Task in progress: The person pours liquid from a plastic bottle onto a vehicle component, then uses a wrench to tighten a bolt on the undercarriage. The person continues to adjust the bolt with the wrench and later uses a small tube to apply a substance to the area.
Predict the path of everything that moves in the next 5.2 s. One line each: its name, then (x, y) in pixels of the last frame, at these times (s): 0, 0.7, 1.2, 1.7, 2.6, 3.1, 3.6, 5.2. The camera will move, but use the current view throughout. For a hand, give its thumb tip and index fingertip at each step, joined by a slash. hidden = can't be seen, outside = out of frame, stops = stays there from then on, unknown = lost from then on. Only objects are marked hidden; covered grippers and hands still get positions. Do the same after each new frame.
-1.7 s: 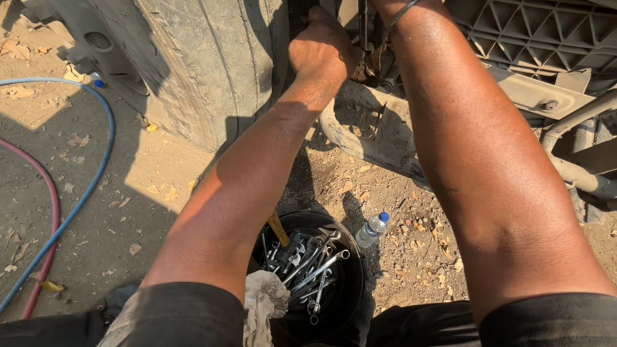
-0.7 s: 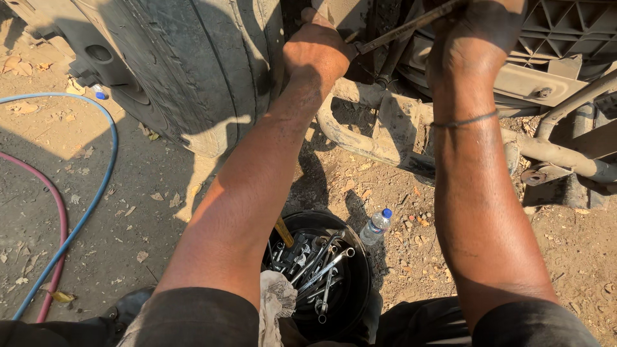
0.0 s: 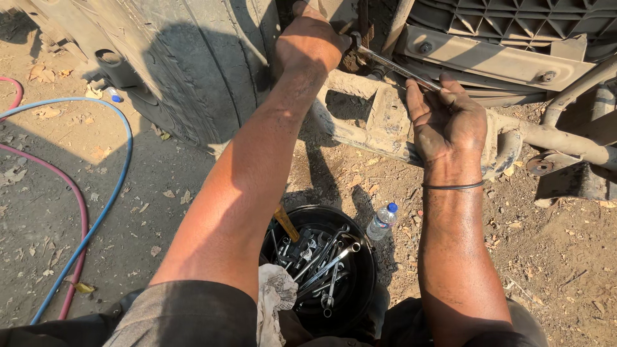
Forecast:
long metal ring wrench: (405, 72) (406, 44) (398, 24) (389, 3) (405, 57) hidden hidden hidden
left hand: (351, 35)/(301, 17) (338, 40)/(297, 20) (344, 40)/(295, 20) (338, 42)/(298, 18) (347, 38)/(300, 19) (343, 30)/(294, 12) (341, 40)/(293, 16) (347, 42)/(299, 18)
right hand: (450, 91)/(442, 79) (459, 38)/(452, 27) outside outside (462, 51)/(450, 41) unknown

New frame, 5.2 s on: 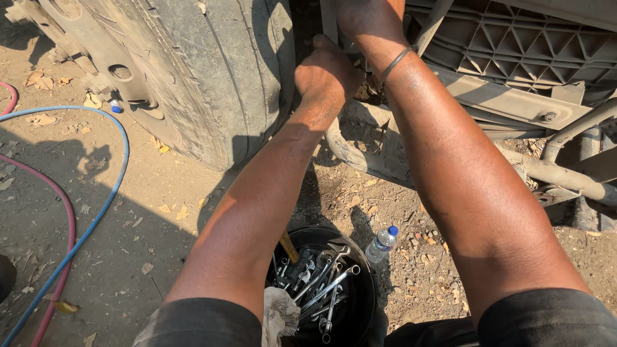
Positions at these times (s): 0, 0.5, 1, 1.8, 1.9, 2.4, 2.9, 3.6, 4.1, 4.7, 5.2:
long metal ring wrench: hidden (387, 41) (417, 98) (421, 95) (420, 92) hidden hidden (338, 43) (343, 47) (349, 52) hidden
left hand: (361, 71)/(318, 45) (358, 70)/(316, 45) (365, 67)/(320, 45) (359, 65)/(321, 44) (358, 64)/(321, 42) (391, 59)/(402, 31) (392, 22)/(383, 23) (330, 15)/(338, 6) (400, 34)/(392, 33) (321, 9)/(336, 19) (377, 26)/(374, 32)
right hand: outside outside (471, 116)/(470, 96) (478, 103)/(478, 85) (476, 102)/(472, 87) (437, 17)/(438, 5) (420, 92)/(430, 70) (413, 97)/(432, 68) stops

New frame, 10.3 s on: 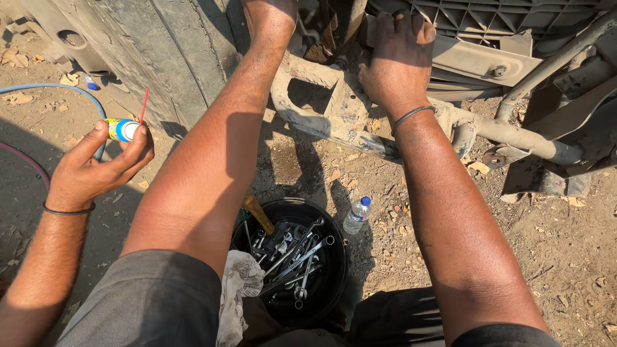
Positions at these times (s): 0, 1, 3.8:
left hand: outside (183, 87)/(195, 77) outside/(309, 1)

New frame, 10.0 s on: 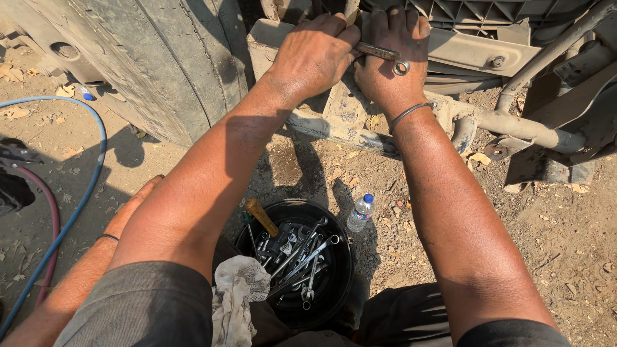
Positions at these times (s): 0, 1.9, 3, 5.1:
long metal ring wrench: (364, 48) (305, 20) (300, 27) (300, 24)
left hand: (347, 52)/(350, 33) outside outside outside
right hand: (366, 51)/(373, 23) (362, 57)/(378, 14) stops

